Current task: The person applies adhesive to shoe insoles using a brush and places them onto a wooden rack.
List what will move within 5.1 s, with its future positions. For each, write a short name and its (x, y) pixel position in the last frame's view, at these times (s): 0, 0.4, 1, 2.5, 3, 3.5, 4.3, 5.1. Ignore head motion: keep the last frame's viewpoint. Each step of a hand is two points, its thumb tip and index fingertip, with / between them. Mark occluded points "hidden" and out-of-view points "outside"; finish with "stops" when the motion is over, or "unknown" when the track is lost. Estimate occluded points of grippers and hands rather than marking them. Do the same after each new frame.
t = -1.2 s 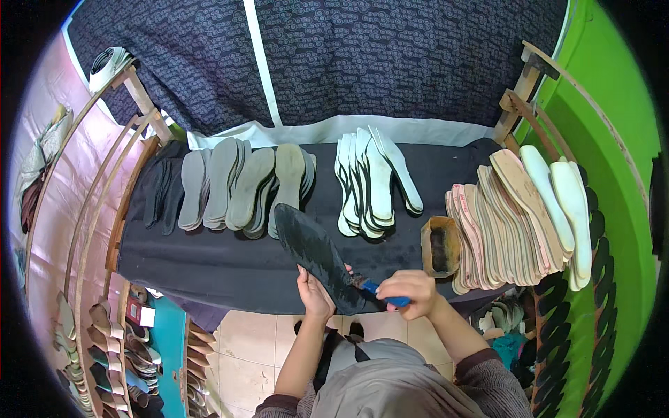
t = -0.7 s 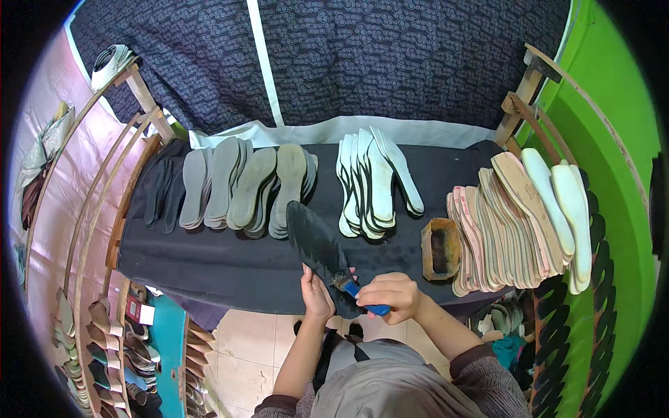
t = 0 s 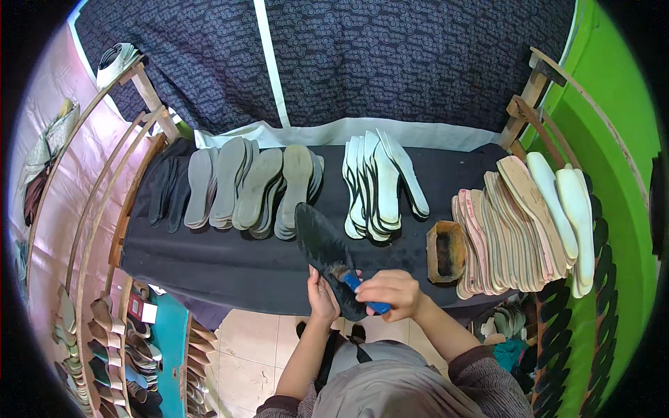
blue-handled glue brush: (360, 288) (359, 296) (364, 270) (354, 295) (364, 294) (368, 243) (377, 265) (360, 307)
left hand: (315, 270)/(325, 249) (317, 270)/(326, 252) (316, 269)/(325, 250) (307, 267)/(327, 248) (314, 265)/(334, 252) (319, 266)/(334, 252) (315, 266)/(331, 253) (306, 267)/(338, 256)
right hand: (366, 302)/(363, 293) (365, 306)/(362, 298) (365, 295)/(363, 285) (358, 311)/(354, 302) (364, 307)/(364, 297) (371, 257)/(371, 247) (381, 283)/(383, 271) (367, 321)/(358, 312)

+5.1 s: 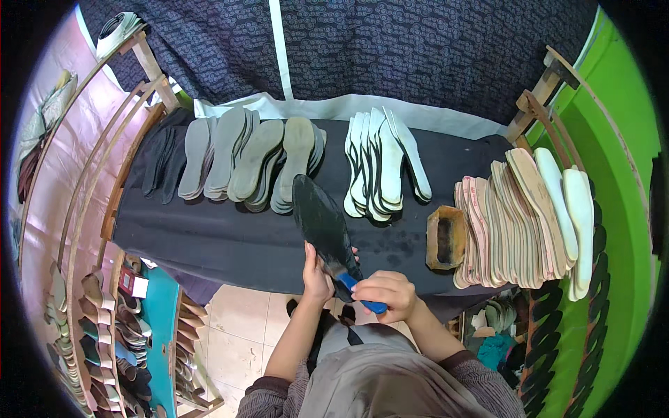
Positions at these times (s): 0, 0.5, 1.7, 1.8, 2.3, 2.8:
black shoe insole: (325, 235) (324, 236) (341, 241) (344, 241) (403, 275) (532, 313)
blue-handled glue brush: (356, 288) (372, 298) (447, 243) (444, 244) (446, 250) (446, 250)
left hand: (302, 242)/(335, 233) (300, 241)/(335, 234) (316, 238)/(346, 233) (321, 238)/(351, 234) (380, 257)/(410, 269) (495, 324)/(513, 293)
right hand: (362, 303)/(354, 293) (380, 303)/(373, 298) (448, 263)/(446, 249) (443, 268)/(441, 250) (450, 305)/(462, 285) (552, 320)/(552, 313)

